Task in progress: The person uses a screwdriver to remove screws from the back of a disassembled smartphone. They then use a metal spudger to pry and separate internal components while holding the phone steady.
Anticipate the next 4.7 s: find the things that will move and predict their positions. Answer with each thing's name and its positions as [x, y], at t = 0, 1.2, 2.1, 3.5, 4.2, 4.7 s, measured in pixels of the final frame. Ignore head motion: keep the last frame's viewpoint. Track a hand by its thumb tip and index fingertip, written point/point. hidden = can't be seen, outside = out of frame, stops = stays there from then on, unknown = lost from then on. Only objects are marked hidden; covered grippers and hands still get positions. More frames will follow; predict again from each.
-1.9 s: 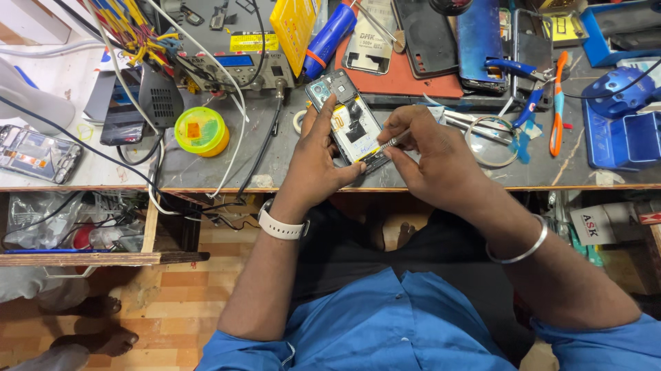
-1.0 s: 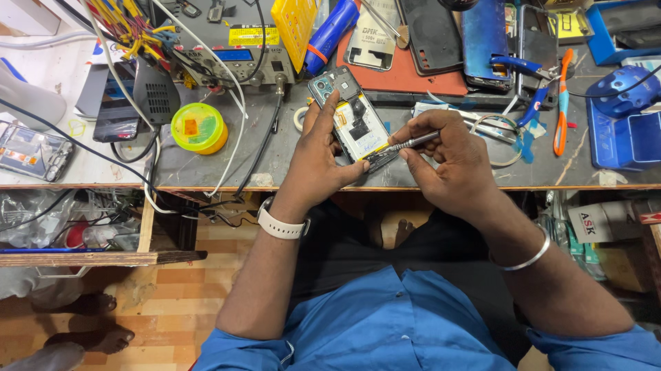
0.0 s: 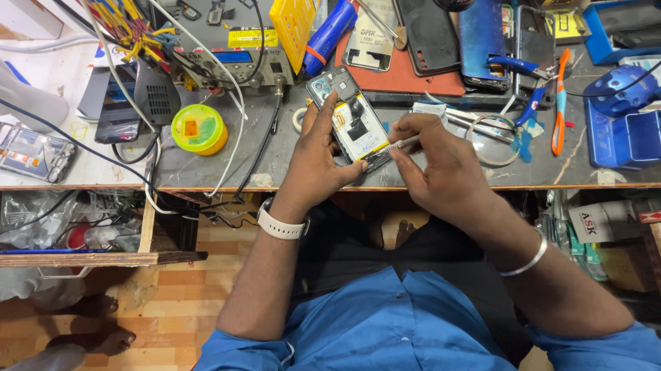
silver precision screwdriver: [403, 143] [369, 134] [392, 132] [388, 139] [396, 129] [437, 133]
left hand: [364, 168]/[334, 89] [354, 159]/[307, 80] [355, 155]/[308, 79] [356, 154]/[312, 79] [355, 155]/[312, 79] [356, 156]/[317, 81]
right hand: [388, 154]/[400, 129] [376, 157]/[361, 104] [401, 153]/[391, 121] [392, 154]/[389, 130] [393, 151]/[394, 125] [432, 121]/[431, 120]

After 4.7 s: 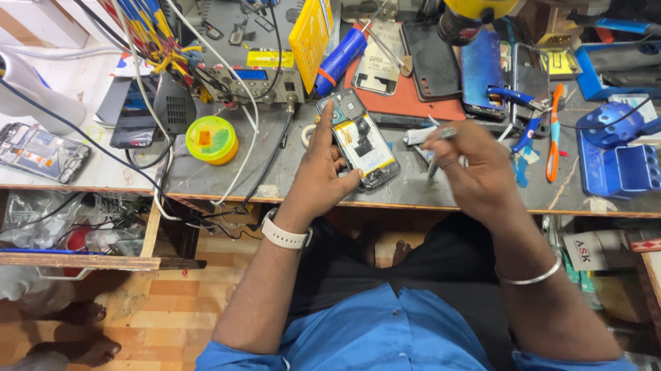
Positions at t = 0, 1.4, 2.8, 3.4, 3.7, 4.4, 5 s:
silver precision screwdriver: [439, 155] [436, 164] [415, 161] [414, 158] [415, 159] [420, 154] [390, 171]
right hand: [434, 144]/[433, 143] [435, 162]/[451, 150] [405, 175]/[412, 148] [407, 168]/[411, 136] [408, 167]/[412, 137] [411, 158]/[424, 124] [363, 197]/[389, 161]

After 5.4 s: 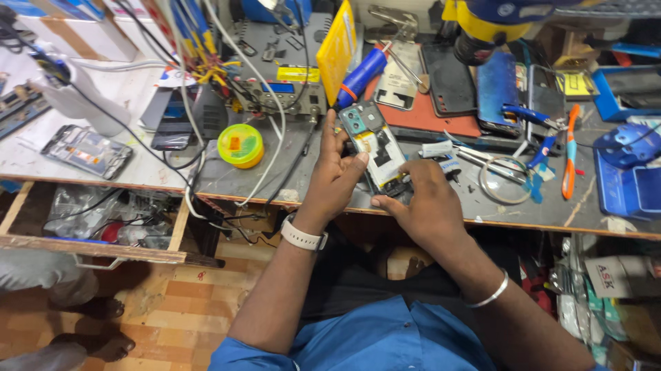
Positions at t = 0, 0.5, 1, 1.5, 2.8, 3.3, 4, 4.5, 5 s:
opened smartphone with teal camera module: [376, 147] [387, 132] [387, 135] [385, 136] [392, 133] [392, 133] stops
left hand: [365, 158]/[329, 113] [374, 132]/[350, 106] [370, 134]/[344, 106] [369, 138]/[341, 106] [376, 137]/[346, 104] [366, 133]/[346, 104] stops
right hand: [376, 204]/[408, 167] [378, 177]/[403, 158] [384, 182]/[406, 169] [393, 176]/[402, 176] [394, 180]/[402, 170] [395, 184]/[397, 169] [407, 181]/[397, 172] [404, 179]/[400, 177] [406, 174]/[401, 169]

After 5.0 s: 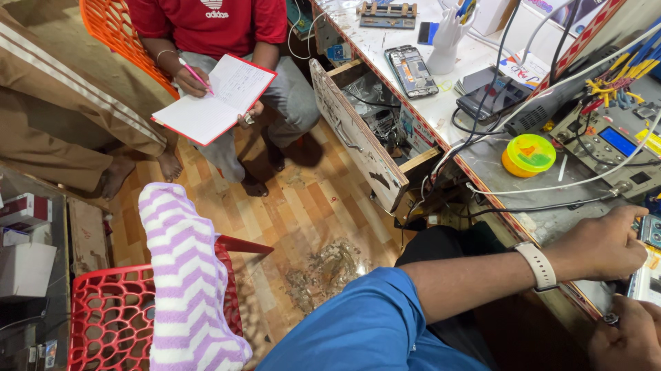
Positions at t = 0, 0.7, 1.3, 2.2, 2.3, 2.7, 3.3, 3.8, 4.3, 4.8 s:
opened smartphone with teal camera module: [649, 268] [643, 270] [639, 271] [641, 278] [642, 278] [647, 274] outside outside outside outside
silver precision screwdriver: [611, 319] [612, 324] [612, 328] hidden hidden hidden outside outside outside outside
left hand: [638, 248]/[638, 210] [644, 252]/[629, 221] [658, 263]/[639, 210] unknown
right hand: [615, 318]/[614, 308] [598, 292]/[603, 283] [597, 294]/[608, 286] unknown

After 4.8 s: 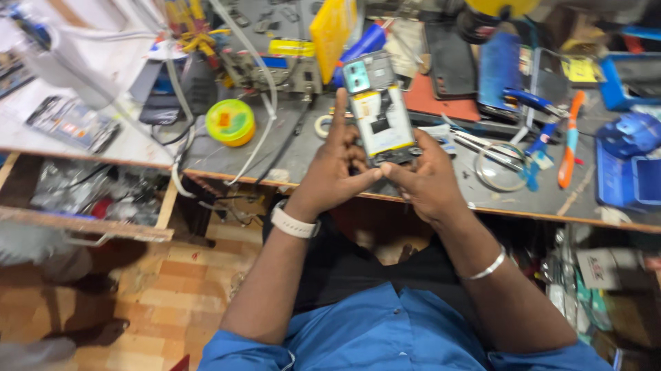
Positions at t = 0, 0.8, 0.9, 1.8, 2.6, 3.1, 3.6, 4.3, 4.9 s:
opened smartphone with teal camera module: [380, 110] [357, 104] [356, 103] [361, 115] [398, 121] [407, 125] [409, 129] [399, 133] [389, 120]
silver precision screwdriver: [413, 155] [479, 167] [451, 167] [490, 134] [474, 171] [472, 172] [469, 191] [443, 207] [445, 173]
left hand: [379, 171]/[342, 94] [358, 168]/[342, 97] [357, 167]/[341, 95] [354, 183]/[347, 102] [395, 178]/[405, 127] [397, 182]/[414, 134] [399, 189]/[415, 138] [391, 194]/[403, 148] [385, 176]/[390, 138]
right hand: [383, 168]/[391, 133] [442, 169]/[471, 146] [430, 169]/[456, 145] [478, 140]/[485, 133] [475, 166]/[501, 142] [477, 168]/[489, 153] [470, 188]/[478, 169] [434, 205]/[442, 182] [432, 167]/[446, 147]

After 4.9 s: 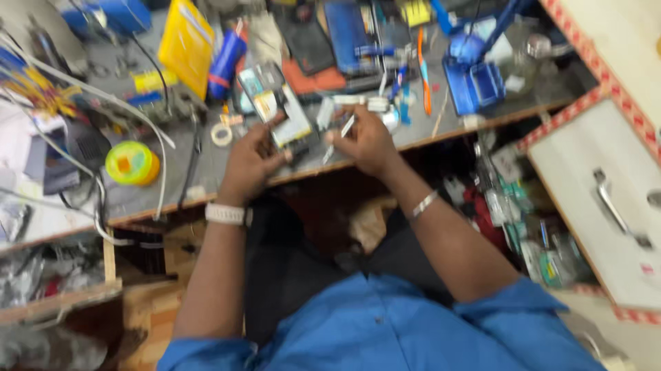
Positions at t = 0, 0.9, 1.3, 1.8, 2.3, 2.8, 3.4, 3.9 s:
silver precision screwdriver: [340, 137] [345, 143] [346, 129] [357, 69] [359, 67] [330, 122] [329, 127] [329, 128]
left hand: [294, 158]/[286, 124] [294, 155]/[281, 114] [294, 154]/[282, 113] [291, 155]/[277, 113] [292, 154]/[278, 111] [296, 151]/[290, 143] stops
right hand: [327, 136]/[332, 115] [339, 139]/[341, 120] [344, 132]/[349, 110] [352, 76]/[363, 57] [354, 71]/[366, 54] [333, 125]/[343, 104] [331, 131]/[341, 113] [332, 133]/[340, 113]

